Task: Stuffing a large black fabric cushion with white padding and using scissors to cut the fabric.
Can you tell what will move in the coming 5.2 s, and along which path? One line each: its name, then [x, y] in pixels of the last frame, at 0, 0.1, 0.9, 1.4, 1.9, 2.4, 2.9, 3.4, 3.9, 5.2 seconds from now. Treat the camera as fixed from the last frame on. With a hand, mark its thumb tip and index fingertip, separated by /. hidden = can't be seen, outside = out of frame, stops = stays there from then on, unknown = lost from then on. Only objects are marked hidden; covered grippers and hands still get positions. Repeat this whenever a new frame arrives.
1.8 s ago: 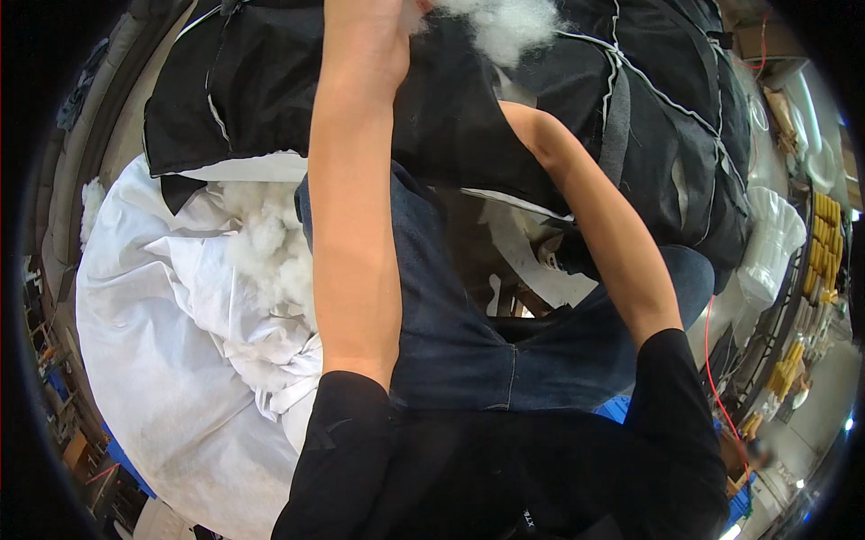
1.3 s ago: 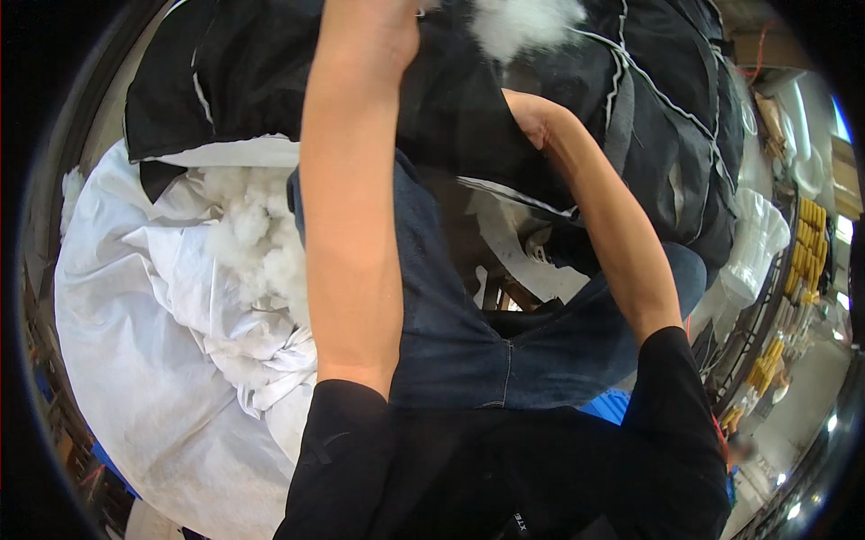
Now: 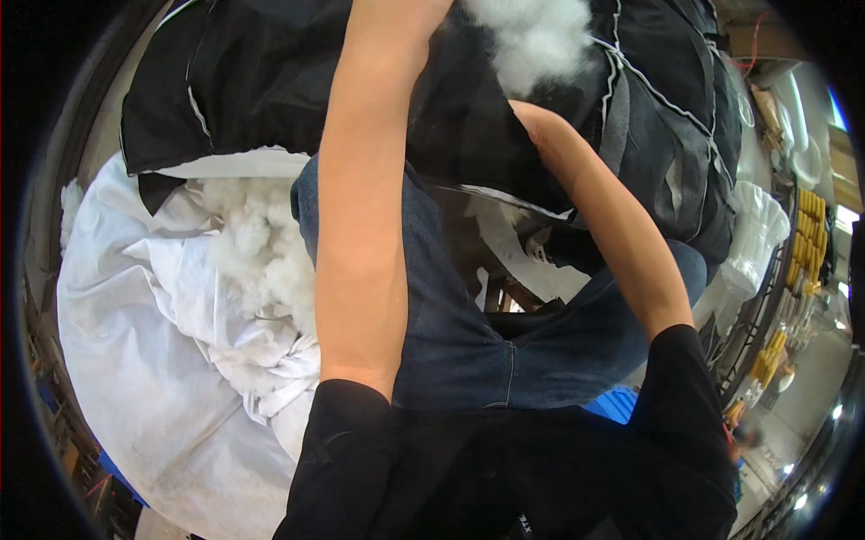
fluffy clump of white padding: [537, 36] [502, 60] [515, 96] hidden hidden hidden hidden hidden hidden hidden
left hand: outside outside [493, 130]/[501, 110] [475, 96]/[462, 94] [480, 91]/[481, 79] [489, 104]/[485, 88] [484, 59]/[483, 42] [501, 83]/[511, 61] stops
right hand: [479, 97]/[467, 104] [488, 95]/[474, 101] [547, 158]/[540, 151] [542, 203]/[536, 185] [526, 190]/[536, 142] [524, 152]/[527, 144] [527, 162]/[550, 126] [542, 187]/[554, 148] [534, 188]/[545, 143] [543, 191]/[548, 138]

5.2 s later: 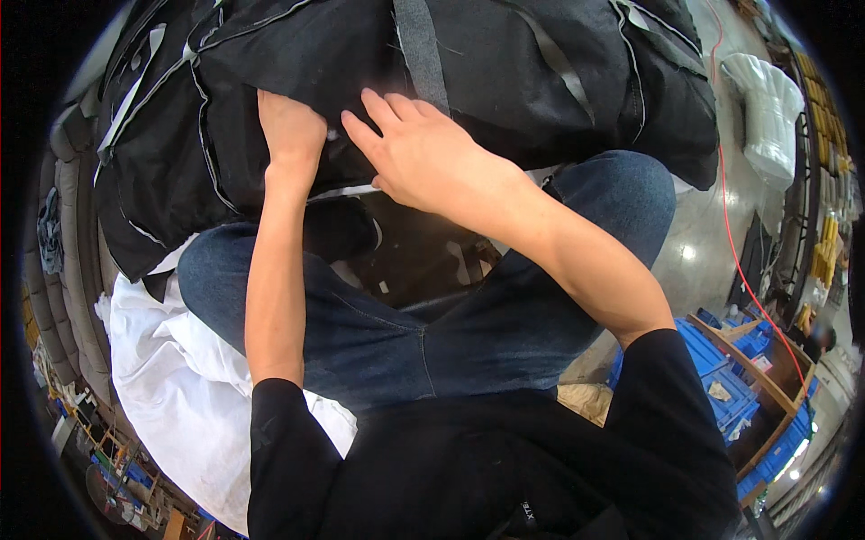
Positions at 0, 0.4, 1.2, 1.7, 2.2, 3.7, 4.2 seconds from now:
left hand: [315, 85]/[308, 61] [303, 73]/[302, 53] [294, 84]/[293, 62] [316, 61]/[312, 37] [347, 106]/[344, 75] [344, 387]/[320, 384] [301, 314]/[291, 300]
right hand: [385, 163]/[349, 114] [385, 165]/[352, 115] [385, 163]/[352, 114] [377, 165]/[352, 116] [388, 167]/[373, 114] [387, 139]/[382, 110] [392, 133]/[382, 96]

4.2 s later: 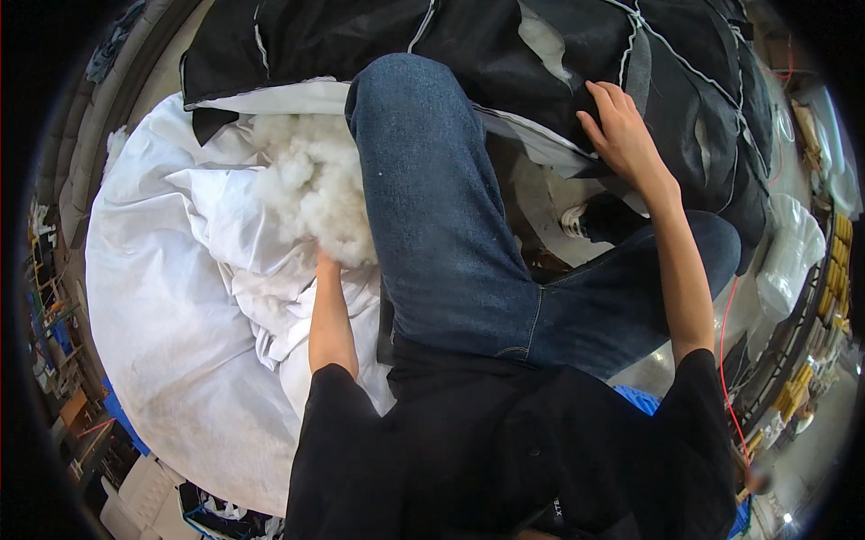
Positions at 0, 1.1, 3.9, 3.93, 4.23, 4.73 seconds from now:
round wad of white padding: hidden hidden [712, 86] [713, 88] [660, 68] [502, 44]
left hand: [336, 236]/[333, 218] [318, 317]/[314, 313] outside outside outside [497, 42]/[513, 32]
right hand: [587, 113]/[595, 86] [578, 99]/[593, 83] [716, 94]/[711, 78] [725, 100]/[718, 84] [679, 72]/[670, 67] [549, 88]/[578, 46]

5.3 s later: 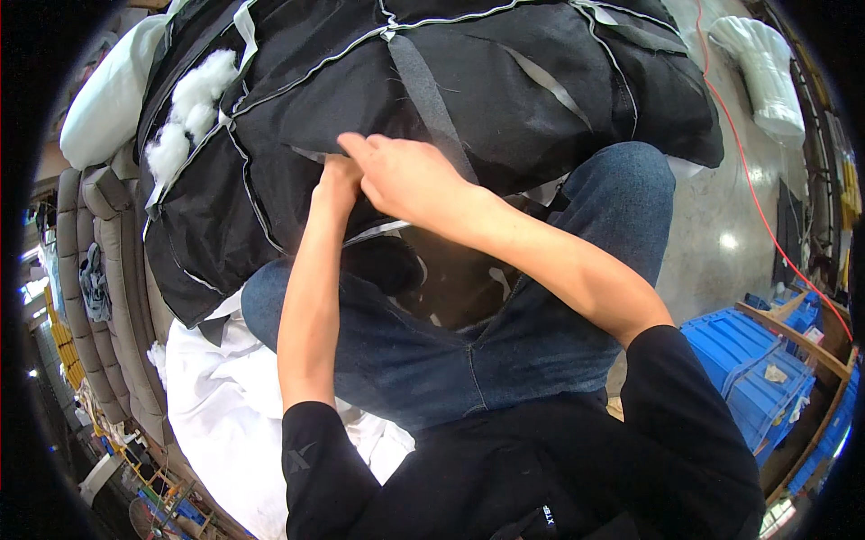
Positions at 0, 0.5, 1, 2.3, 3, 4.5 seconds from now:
left hand: [372, 161]/[374, 139] [321, 183]/[312, 152] [339, 161]/[345, 143] [365, 165]/[362, 151] [329, 181]/[324, 163] [332, 151]/[330, 126]
right hand: [371, 176]/[355, 139] [392, 127]/[387, 108] [405, 124]/[404, 108] [391, 131]/[390, 118] [392, 146]/[390, 132] [415, 157]/[410, 145]

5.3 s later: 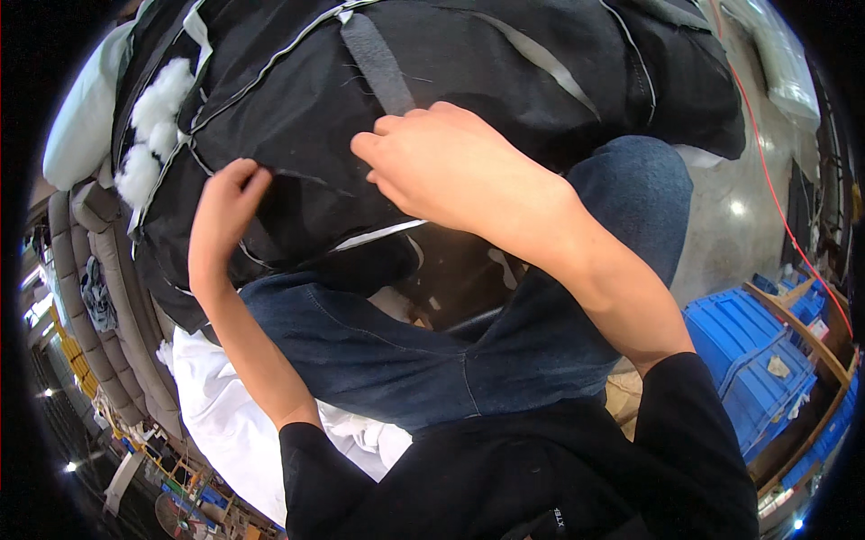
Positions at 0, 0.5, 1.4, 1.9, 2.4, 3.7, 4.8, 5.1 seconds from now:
large clump of white padding: [155, 128] [152, 126] [155, 130] [164, 123] [172, 109] [200, 152] [306, 106] [411, 39]
small tuft of white padding: hidden hidden hidden hidden hidden hidden [384, 182] [384, 164]
left hand: [267, 174]/[255, 181] [174, 130]/[150, 143] [155, 161]/[152, 180] [189, 134]/[175, 151] [169, 141]/[160, 138] [141, 188]/[134, 169] [422, 149]/[412, 172] [419, 157]/[401, 196]
right hand: [390, 169]/[384, 160] [385, 166]/[391, 153] [387, 167]/[385, 150] [382, 166]/[384, 152] [386, 174]/[389, 158] [385, 170]/[387, 154] [346, 85]/[331, 85] outside

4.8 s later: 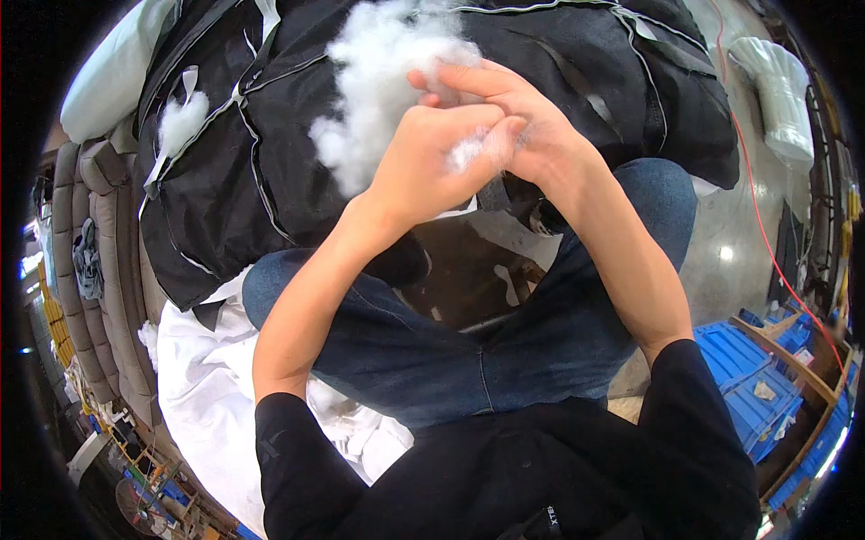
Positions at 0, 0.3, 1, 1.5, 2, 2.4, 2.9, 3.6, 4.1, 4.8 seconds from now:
large clump of white padding: [383, 84] [478, 51] [293, 31] [289, 12] stops
small tuft of white padding: [468, 151] [457, 143] [392, 161] [360, 110] hidden hidden hidden hidden hidden hidden
left hand: [510, 128]/[489, 149] [491, 141]/[464, 175] [382, 192]/[392, 160] [361, 117]/[349, 114] [361, 97]/[363, 77] [365, 160]/[352, 133] [357, 100]/[358, 81] [366, 133]/[350, 116] [374, 135]/[375, 107] [321, 126]/[309, 107]
right hand: [444, 68]/[423, 66] [542, 13]/[534, 14] outside [382, 142]/[381, 80] [380, 129]/[368, 88] [391, 135]/[376, 101] [385, 135]/[380, 114] [408, 127]/[407, 117] [408, 128]/[407, 118] [416, 125]/[413, 118]

